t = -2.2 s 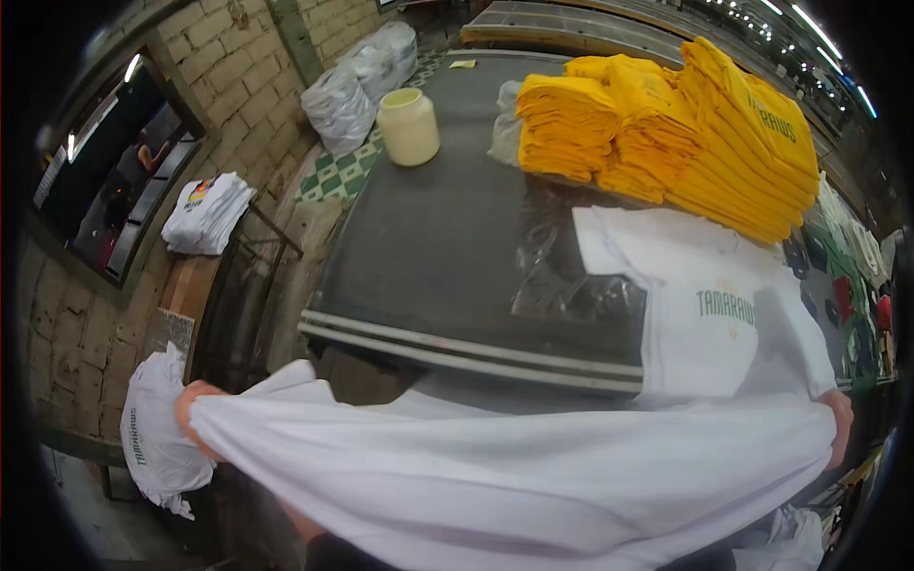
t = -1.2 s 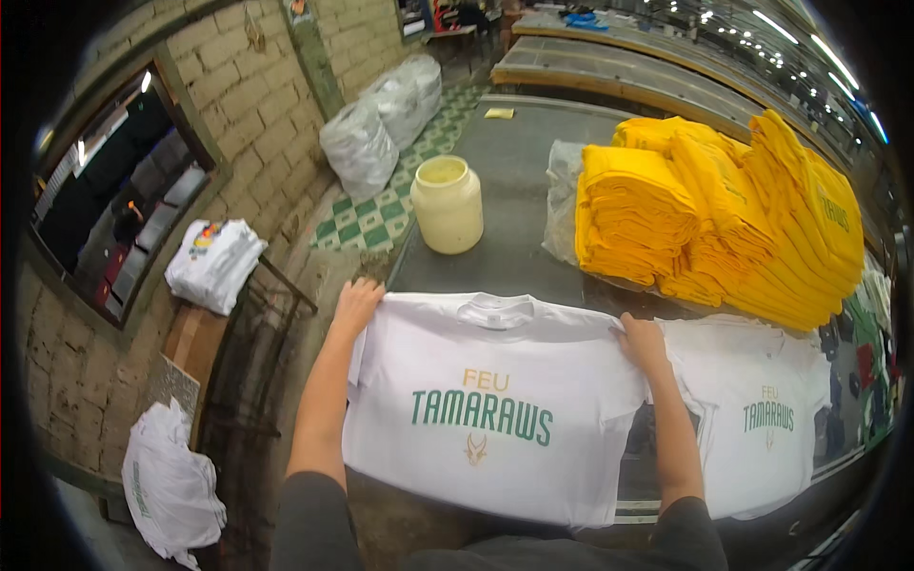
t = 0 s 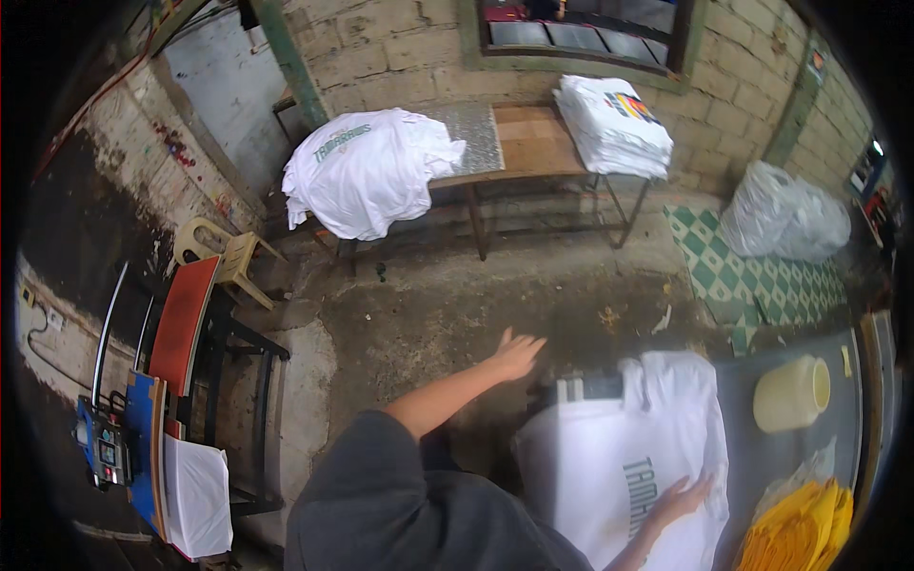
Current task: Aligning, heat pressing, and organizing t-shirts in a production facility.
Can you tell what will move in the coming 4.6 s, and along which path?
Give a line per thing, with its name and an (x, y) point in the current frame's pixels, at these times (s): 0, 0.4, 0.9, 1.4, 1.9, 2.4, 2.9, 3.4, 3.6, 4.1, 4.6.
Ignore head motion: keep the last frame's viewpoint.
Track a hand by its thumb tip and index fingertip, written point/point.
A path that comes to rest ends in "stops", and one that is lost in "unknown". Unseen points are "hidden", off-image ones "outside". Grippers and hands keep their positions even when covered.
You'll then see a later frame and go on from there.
white FEU Tamaraws t-shirt: (366, 166) (366, 166) (366, 166) (366, 166) (362, 176) (317, 189) (290, 196) (204, 283) (190, 304) (178, 301) (186, 320)
left hand: (530, 361)/(541, 340) (351, 364)/(354, 359) (317, 318)/(320, 318) (308, 216)/(310, 215) (304, 222)/(305, 223) (297, 175)/(297, 167) (237, 219)/(235, 222) (149, 363)/(146, 356) (142, 395)/(138, 392) (125, 382)/(122, 382) (133, 359)/(128, 357)
right hand: (689, 479)/(705, 470) (506, 282)/(504, 263) (364, 177)/(362, 173) (369, 116)/(371, 113) (361, 117)/(361, 115) (317, 122)/(310, 120) (299, 124)/(295, 126) (217, 166)/(212, 170) (203, 180)/(198, 182) (194, 190)/(193, 183) (171, 252)/(167, 244)

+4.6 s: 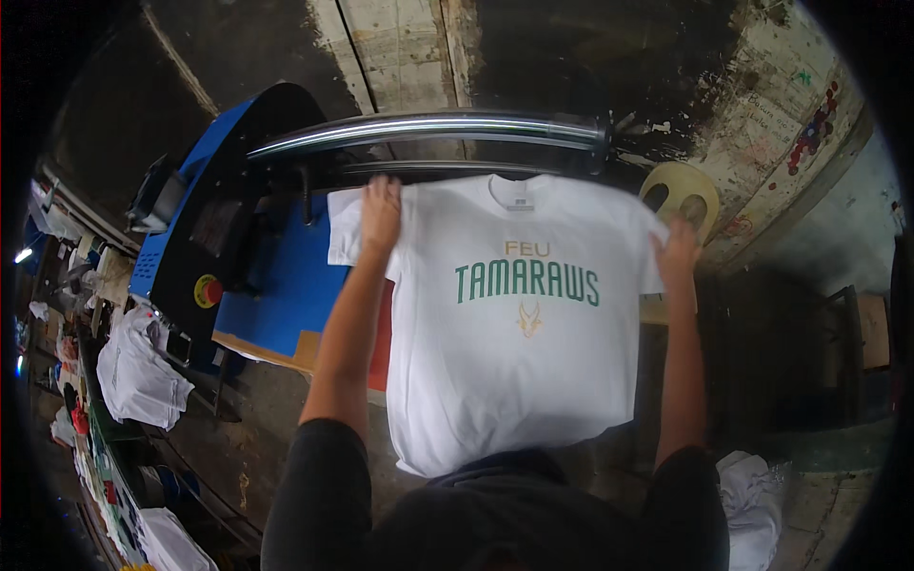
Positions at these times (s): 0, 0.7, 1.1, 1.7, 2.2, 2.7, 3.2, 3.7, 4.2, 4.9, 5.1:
white FEU Tamaraws t-shirt: (517, 307) (514, 318) (513, 325) (500, 321) (500, 308) (450, 446) stops
blue sliding heat press head: (236, 271) (236, 271) (236, 271) (236, 271) (236, 271) (236, 271) (236, 271) (236, 271) (204, 273) (258, 297) (297, 307)
left hand: (393, 205)/(397, 185) (383, 357)/(378, 359) (377, 371)/(374, 365) (445, 332)/(441, 311) (480, 285)/(474, 259) (457, 258)/(444, 237) (423, 343)/(407, 319) (378, 467)/(360, 452) outside (370, 529)/(375, 532) (390, 521)/(394, 522)
right hand: (658, 238)/(676, 222) (639, 388)/(643, 388) (646, 406)/(649, 408) (598, 371)/(600, 364) (535, 335)/(537, 312) (581, 244)/(587, 224) (551, 237)/(557, 219) (212, 368)/(195, 354) (199, 343)/(198, 322) (252, 375)/(254, 356) (292, 390)/(294, 371)

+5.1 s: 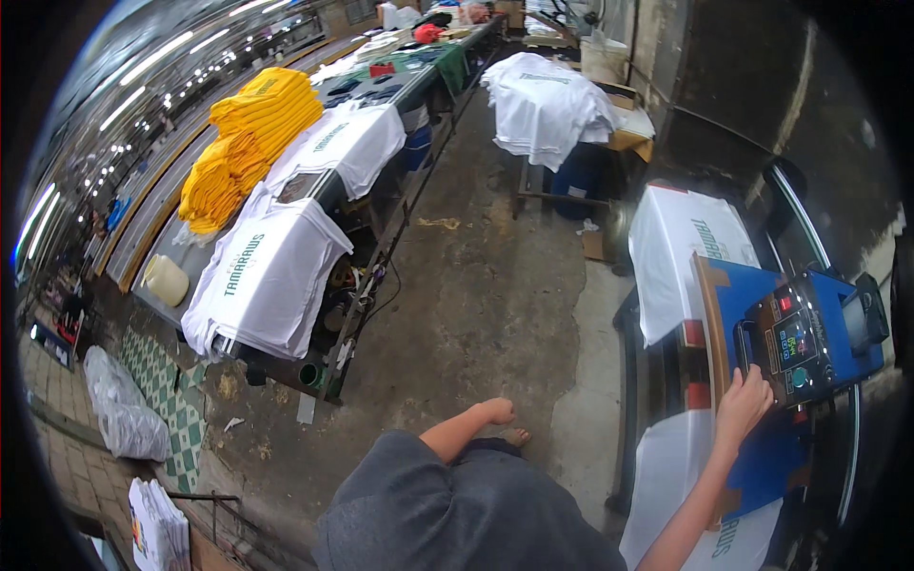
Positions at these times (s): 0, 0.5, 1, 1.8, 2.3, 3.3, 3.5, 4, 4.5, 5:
white FEU Tamaraws t-shirt: (683, 250) (683, 250) (683, 250) (683, 250) (683, 250) (613, 151) (595, 198) (485, 110) (383, 85) (310, 82)
blue sliding heat press head: (778, 357) (781, 455) (779, 510) (777, 489) (777, 489) hidden hidden hidden hidden hidden
left hand: (510, 420)/(504, 421) (481, 452)/(478, 446) (485, 472)/(482, 468) (447, 429)/(445, 427) (434, 381)/(432, 381) (566, 212)/(563, 212) (572, 252)/(572, 260) (381, 142)/(387, 143) (308, 101)/(305, 104) (255, 104)/(251, 109)
right hand: (742, 370)/(752, 368) (738, 490)/(749, 484) (729, 536)/(761, 532) (757, 540)/(782, 554) (673, 347)/(682, 338) (591, 173)/(587, 172) (601, 128)/(591, 125) (561, 65)/(549, 74) (454, 30)/(450, 31) (346, 38)/(341, 44)

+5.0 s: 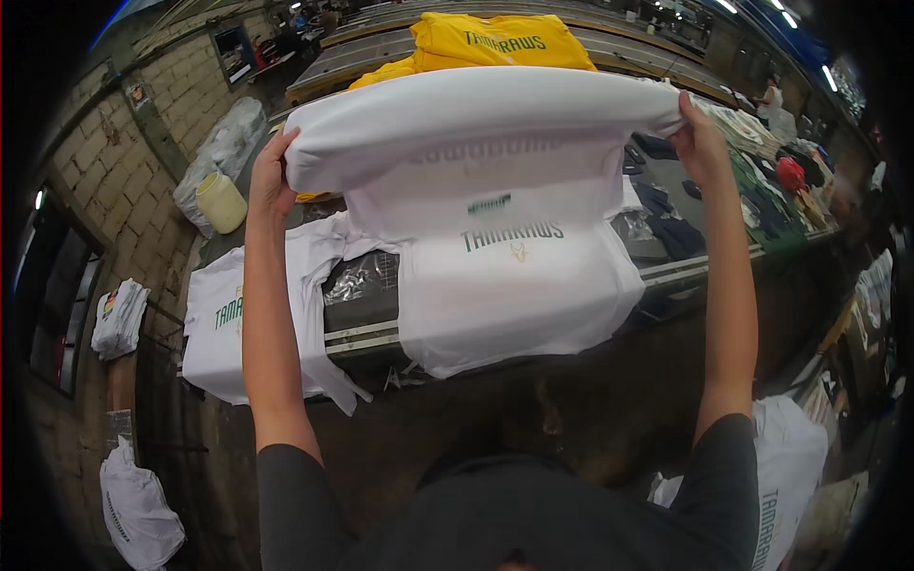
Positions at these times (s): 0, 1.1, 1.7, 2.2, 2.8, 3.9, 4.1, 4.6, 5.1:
white FEU Tamaraws t-shirt: (483, 143) (504, 259) (499, 271) (497, 270) (518, 255) (518, 255) (518, 255) (518, 255) hidden
white FEU Tamaraws t-shirt: (771, 500) (771, 500) (771, 500) (771, 500) (771, 500) (771, 500) (771, 500) (771, 500) (744, 524)
left hand: (298, 133)/(310, 124) (402, 328)/(398, 322) (449, 182)/(448, 174) (455, 184)/(455, 178) (504, 269)/(505, 250) (533, 360)/(543, 338) (649, 440)/(667, 433) (789, 486)/(803, 478) (814, 482)/(815, 482)
right hand: (681, 96)/(660, 99) (618, 299)/(625, 310) (594, 177)/(605, 182) (603, 188)/(607, 190) (593, 271)/(604, 256) (705, 532)/(725, 535) (723, 554)/(741, 561) stops

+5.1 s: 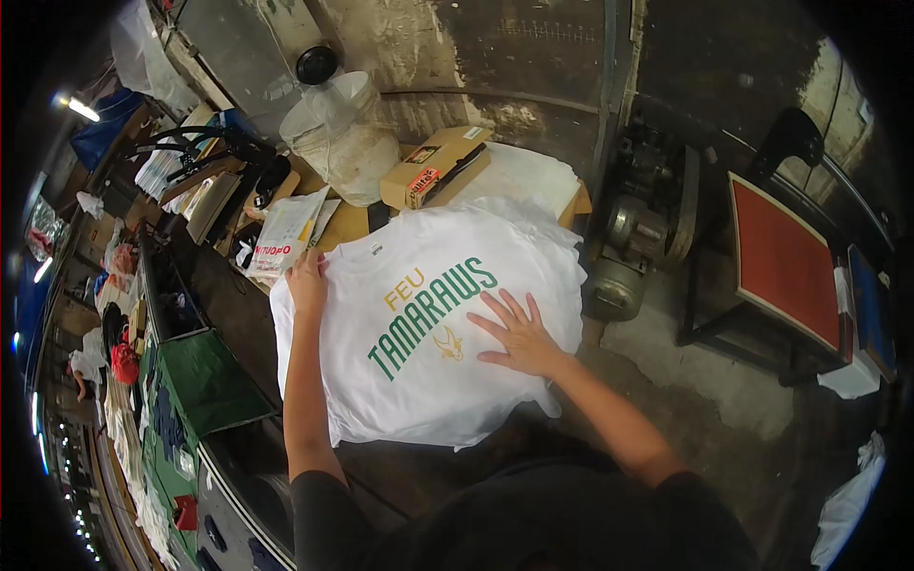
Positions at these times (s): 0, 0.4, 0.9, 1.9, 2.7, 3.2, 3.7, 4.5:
white FEU Tamaraws t-shirt: (428, 321) (455, 329) (611, 386) (780, 390) (791, 263) (766, 268) (771, 276) (768, 286)
left hand: (323, 264)/(322, 261) (462, 452)/(478, 449) (495, 354)/(498, 339) (746, 312)/(744, 297) (755, 161)/(747, 146) (733, 271)/(724, 274) (738, 275)/(731, 267) (757, 245)/(755, 225)
right hand: (481, 360)/(475, 316) (519, 321)/(501, 287) (706, 450)/(700, 422) (861, 434)/(866, 432) (860, 266)/(872, 262) (822, 334)/(825, 335) (827, 343)/(830, 344) (818, 296)/(823, 285)

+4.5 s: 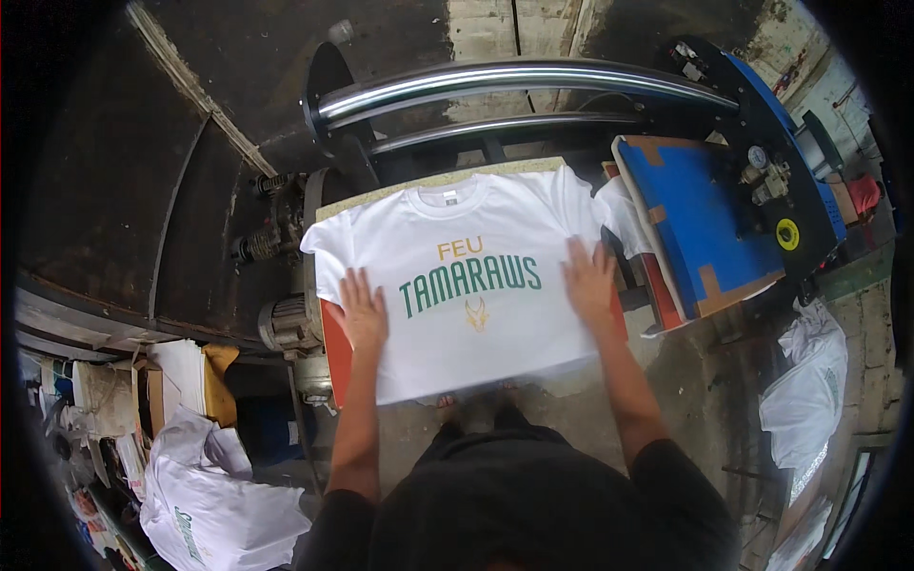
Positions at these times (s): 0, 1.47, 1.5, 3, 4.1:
blue sliding heat press head: (743, 214) (743, 214) (743, 214) (655, 219) (475, 277)
left hand: (384, 290)/(368, 267) (394, 353)/(375, 330) (398, 351)/(379, 327) (388, 451)/(366, 436) (391, 501)/(391, 497)
right hand: (562, 268)/(569, 243) (748, 320)/(774, 302) (765, 316)/(792, 300) (737, 326)/(736, 324) (578, 402)/(653, 384)

